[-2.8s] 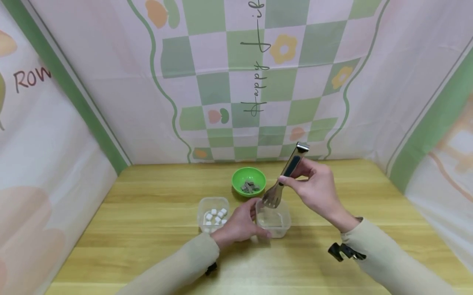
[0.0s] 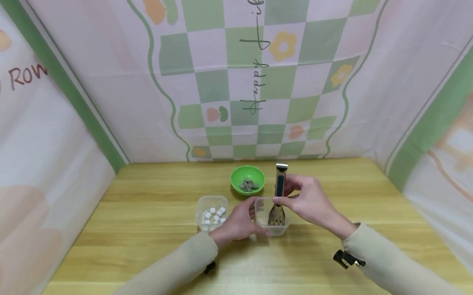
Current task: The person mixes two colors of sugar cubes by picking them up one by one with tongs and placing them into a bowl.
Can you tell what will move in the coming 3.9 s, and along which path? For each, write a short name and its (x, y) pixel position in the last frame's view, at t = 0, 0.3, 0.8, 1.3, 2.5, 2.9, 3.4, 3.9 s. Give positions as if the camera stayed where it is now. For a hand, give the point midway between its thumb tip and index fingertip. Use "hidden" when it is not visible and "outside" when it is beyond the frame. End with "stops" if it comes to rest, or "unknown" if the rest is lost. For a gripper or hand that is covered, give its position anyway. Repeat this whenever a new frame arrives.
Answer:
metal tongs with dark grips: (279, 194) (277, 196) (275, 193) (279, 194) (275, 157) (271, 151) (271, 150) (285, 156)
brown sugar cube: hidden hidden hidden (272, 220) (262, 185) (258, 178) (255, 183) (255, 183)
right hand: (285, 196) (283, 197) (283, 195) (285, 196) (281, 156) (277, 150) (277, 149) (291, 157)

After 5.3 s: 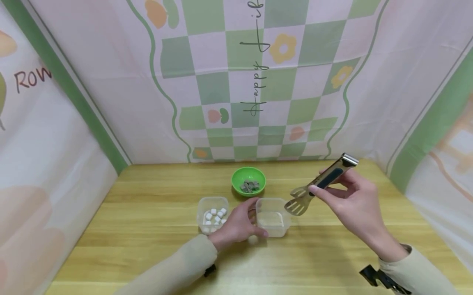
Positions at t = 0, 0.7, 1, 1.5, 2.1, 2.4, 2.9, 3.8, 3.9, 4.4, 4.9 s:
metal tongs with dark grips: (323, 183) (348, 194) (353, 199) (354, 204) (357, 205) (354, 206) (338, 204) (312, 200) (309, 200) (297, 196) (285, 187)
clear square plastic container: (273, 217) (280, 218) (284, 217) (289, 217) stops
left hand: (274, 216) (281, 216) (285, 217) (291, 217) (289, 208) (289, 210) (262, 227) (214, 214) stops
right hand: (325, 183) (351, 195) (355, 199) (357, 205) (359, 207) (356, 208) (341, 206) (316, 200) (314, 200) (301, 195) (289, 187)

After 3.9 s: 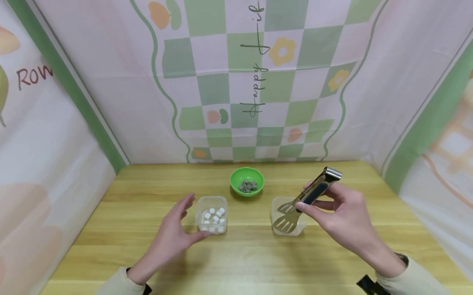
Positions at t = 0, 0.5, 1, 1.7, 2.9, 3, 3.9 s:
metal tongs with dark grips: (307, 198) (295, 194) (284, 186) (272, 181) (231, 184) (229, 185) (221, 190)
right hand: (311, 198) (299, 194) (287, 186) (275, 182) (236, 184) (234, 185) (227, 190)

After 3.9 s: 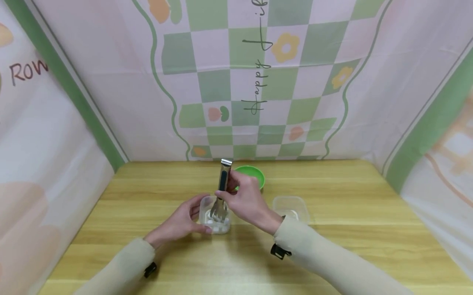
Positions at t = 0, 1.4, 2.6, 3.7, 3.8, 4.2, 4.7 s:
metal tongs with dark grips: (222, 189) (220, 192) (222, 191) (227, 183) (228, 182) (243, 167) (267, 151)
white sugar cube: hidden hidden hidden hidden hidden (225, 197) (247, 180)
right hand: (228, 189) (225, 193) (227, 192) (232, 183) (233, 182) (249, 168) (274, 148)

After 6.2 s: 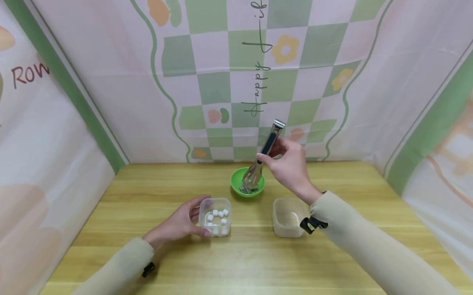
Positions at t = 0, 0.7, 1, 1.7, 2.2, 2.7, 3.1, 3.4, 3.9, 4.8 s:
metal tongs with dark grips: (264, 154) (239, 173) (223, 184) (214, 193) (212, 194) (213, 191) (213, 191) (215, 190) (213, 191) (224, 183)
right hand: (271, 152) (244, 175) (229, 185) (220, 194) (219, 194) (219, 192) (219, 193) (220, 191) (219, 193) (230, 182)

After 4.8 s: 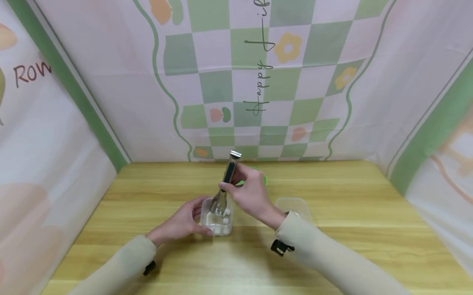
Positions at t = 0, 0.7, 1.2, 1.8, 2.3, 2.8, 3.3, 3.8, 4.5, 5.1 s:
metal tongs with dark grips: (226, 182) (260, 153) (269, 148) (268, 153) (255, 159) (231, 181) (222, 193) (221, 196) (222, 194) (247, 157)
white sugar cube: (217, 211) (239, 182) (251, 177) (255, 190) stops
white sugar cube: (225, 220) (225, 220) (225, 220) (225, 220) (225, 220) (225, 220) hidden hidden (220, 219) (229, 187)
right hand: (232, 182) (267, 153) (275, 148) (275, 152) (261, 160) (237, 182) (229, 195) (227, 199) (229, 195) (253, 159)

